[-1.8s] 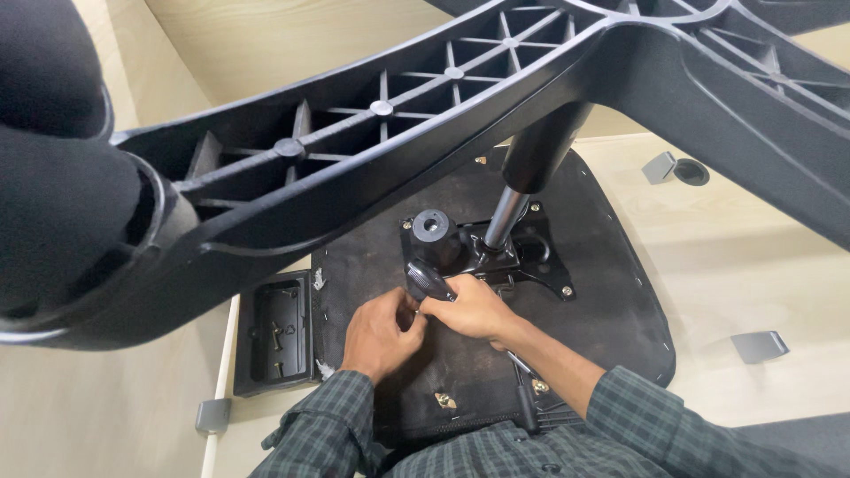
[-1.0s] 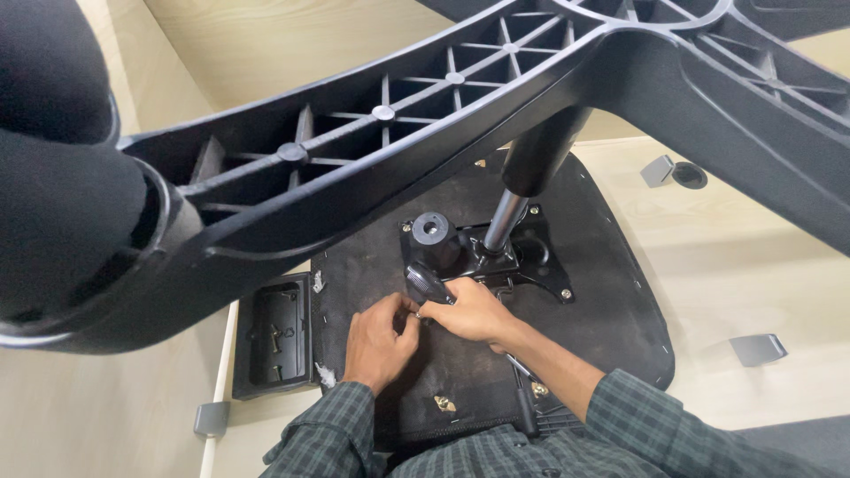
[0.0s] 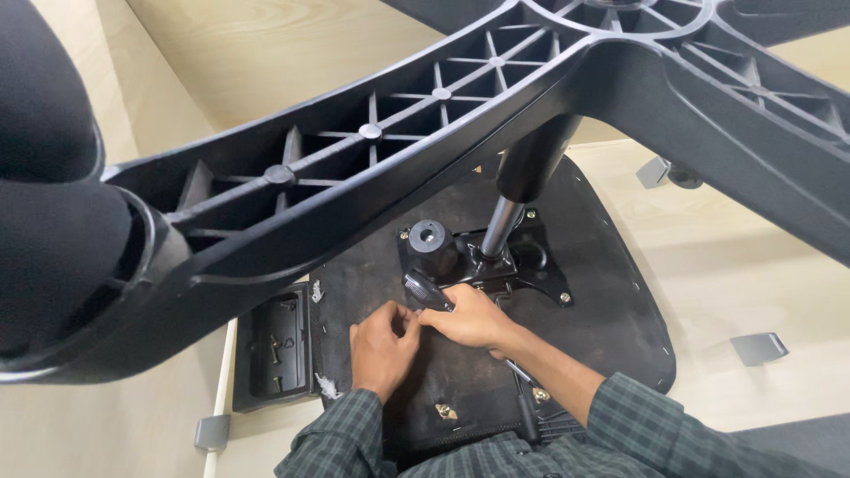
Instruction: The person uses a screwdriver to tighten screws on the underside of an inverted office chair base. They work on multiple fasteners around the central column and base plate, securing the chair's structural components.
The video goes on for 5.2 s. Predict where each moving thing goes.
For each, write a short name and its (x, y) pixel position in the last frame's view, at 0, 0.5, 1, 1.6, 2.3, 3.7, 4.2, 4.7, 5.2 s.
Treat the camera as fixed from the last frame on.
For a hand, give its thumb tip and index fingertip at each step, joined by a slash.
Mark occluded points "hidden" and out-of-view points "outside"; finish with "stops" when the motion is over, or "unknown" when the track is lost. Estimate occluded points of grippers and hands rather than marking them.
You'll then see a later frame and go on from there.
black-handled screwdriver: (449, 307) (448, 305) (446, 305) (447, 305) (441, 298) (449, 306) (448, 304) (432, 293) (430, 288)
small metal screw: (418, 315) (418, 323) (415, 320) (418, 322) (413, 326) hidden (408, 317) (402, 315) (371, 308)
left hand: (420, 316)/(409, 322) (413, 319)/(415, 316) (423, 316)/(412, 320) (410, 320)/(412, 320) (424, 328)/(409, 325) (425, 318)/(404, 317) (413, 314)/(396, 316) (401, 312)/(397, 300) (375, 314)/(363, 304)
right hand: (424, 316)/(427, 320) (425, 317)/(430, 322) (422, 317)/(422, 319) (424, 318)/(427, 324) (406, 308)/(414, 318) (422, 318)/(431, 327) (421, 317)/(429, 323) (405, 308)/(412, 314) (399, 302)/(405, 307)

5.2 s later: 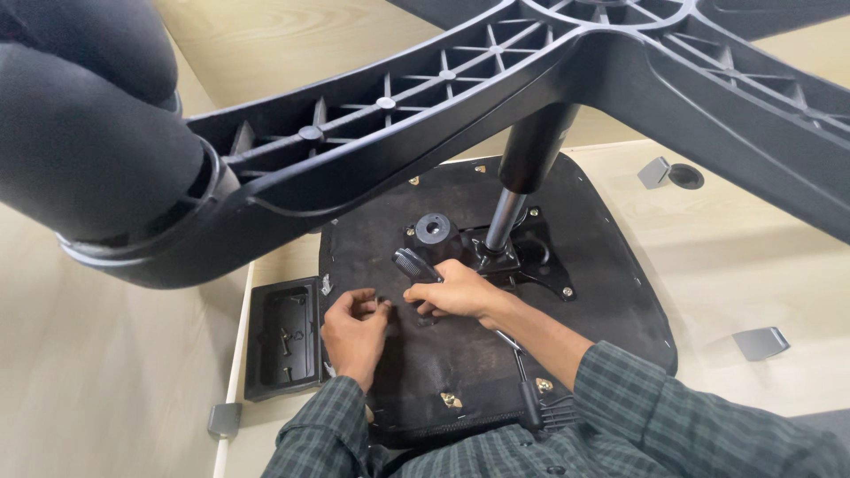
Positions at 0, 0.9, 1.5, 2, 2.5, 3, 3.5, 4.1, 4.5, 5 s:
black-handled screwdriver: (437, 281) (433, 280) (438, 274) (442, 273) (506, 225) (543, 231) (583, 237) (630, 241) (630, 237) (637, 254)
small metal screw: (380, 300) (395, 300) (339, 305) (291, 311) (281, 326) stops
small metal screw: (567, 291) (567, 291) (567, 291) (567, 291) hidden hidden hidden (561, 291) (586, 287) hidden
left hand: (383, 307)/(371, 298) (381, 299)/(391, 296) (320, 310)/(341, 298) (284, 321)/(297, 304) (393, 286)/(392, 275) (445, 296)/(438, 287) (544, 313)/(545, 295) (571, 303)/(564, 282) (589, 295)/(592, 276) (596, 289)/(586, 276)
right hand: (408, 294)/(413, 300) (403, 291)/(407, 299) (407, 284)/(412, 285) (410, 282)/(416, 280) (481, 197)/(478, 236) (518, 219)/(522, 243) (561, 227)/(568, 248) (608, 237)/(607, 251) (608, 238)/(611, 254) (631, 211)/(628, 236)

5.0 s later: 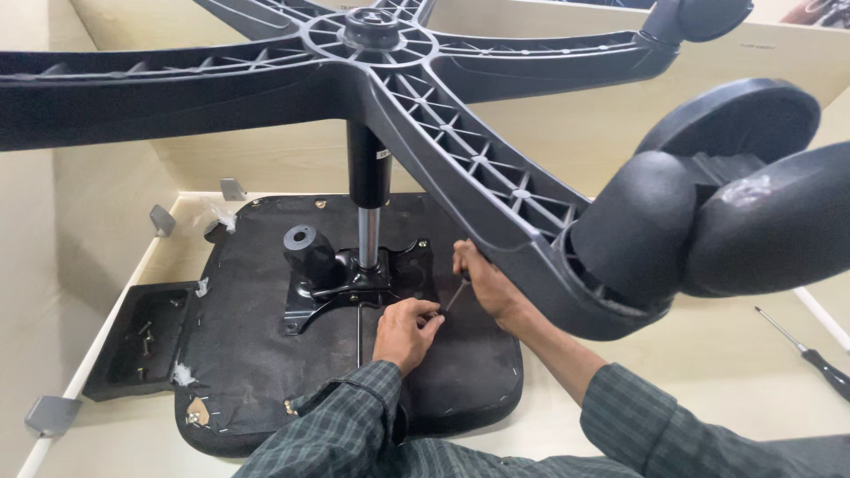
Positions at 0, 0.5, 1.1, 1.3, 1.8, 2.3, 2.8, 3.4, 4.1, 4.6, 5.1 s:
black-handled screwdriver: (464, 283) (459, 260) (445, 250) (462, 242) (492, 222) (463, 266) (450, 272) (446, 273) (446, 278) (439, 273) (456, 279)
black five-arm chair base with casters: (371, 39) (373, 48) (370, 49) (369, 51) (384, 57) (372, 82) stops
left hand: (440, 318)/(436, 306) (440, 331)/(438, 315) (425, 340)/(427, 316) (426, 341)/(428, 315) (430, 330)/(433, 312) (432, 328)/(432, 312) (432, 325)/(430, 316) (427, 327)/(428, 318) (436, 319)/(424, 320) (433, 322)/(428, 323) (437, 331)/(436, 321)
right hand: (456, 243)/(458, 267) (476, 186)/(434, 184) (486, 171)/(486, 219) (509, 163)/(503, 210) (534, 149)/(532, 203) (441, 240)/(455, 265) (428, 252)/(441, 276) (421, 254)/(432, 281) (417, 267)/(438, 289) (450, 241)/(436, 271) (469, 236)/(454, 259)

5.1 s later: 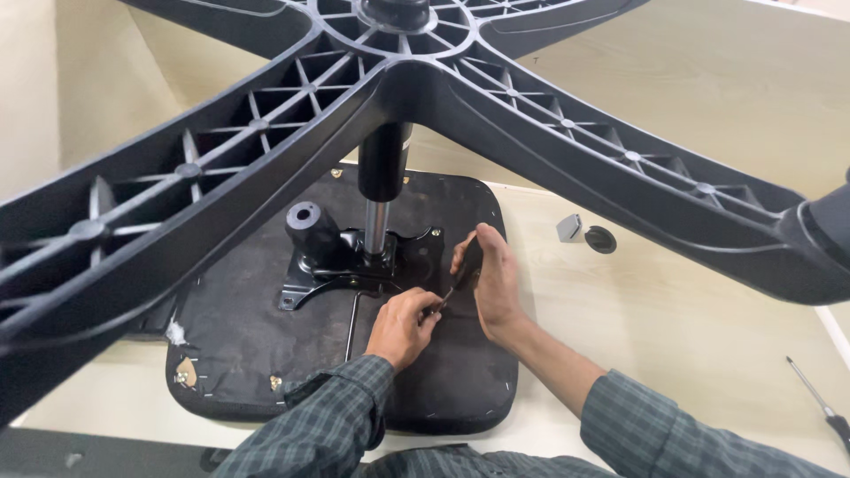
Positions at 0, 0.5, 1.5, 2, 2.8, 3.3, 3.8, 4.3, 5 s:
black-handled screwdriver: (465, 271) (458, 255) (454, 328) (452, 329) (449, 332) (444, 333) stops
small metal screw: (436, 311) hidden hidden (422, 307) (417, 308) stops
left hand: (438, 315)/(438, 305) (439, 314)/(439, 310) (418, 305)/(417, 297) (418, 307)/(409, 307) (413, 311)/(409, 305) stops
right hand: (485, 225)/(465, 247) (423, 257)/(445, 270) (431, 295)/(433, 301) (430, 300)/(431, 302) (426, 304)/(426, 304) (423, 305)/(424, 305) stops

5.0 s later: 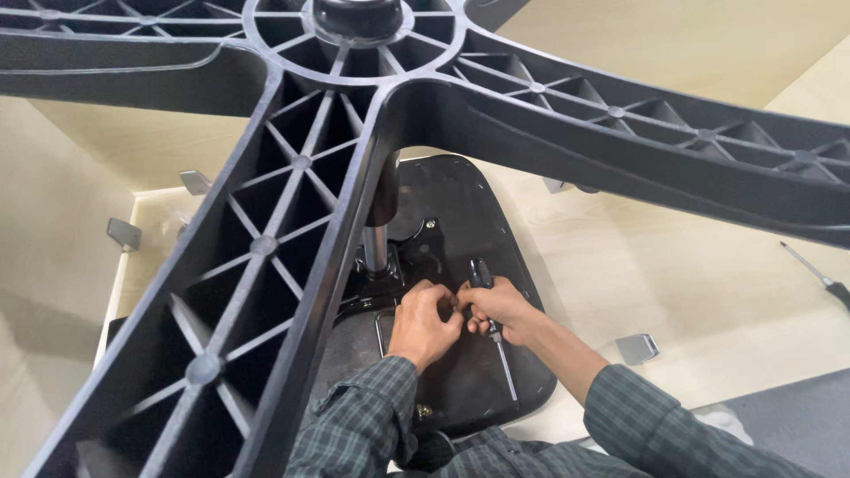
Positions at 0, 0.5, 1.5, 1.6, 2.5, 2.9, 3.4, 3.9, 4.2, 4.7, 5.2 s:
black-handled screwdriver: (493, 324) (494, 321) (497, 323) (495, 323) (497, 321) (485, 270) (504, 314) (505, 317) (500, 316) stops
right hand: (458, 300)/(462, 299) (463, 298)/(464, 297) (466, 296)/(464, 297) (465, 298)/(465, 299) (465, 297)/(465, 297) (461, 262)/(462, 248) (466, 295)/(473, 292) (462, 295)/(475, 296) stops

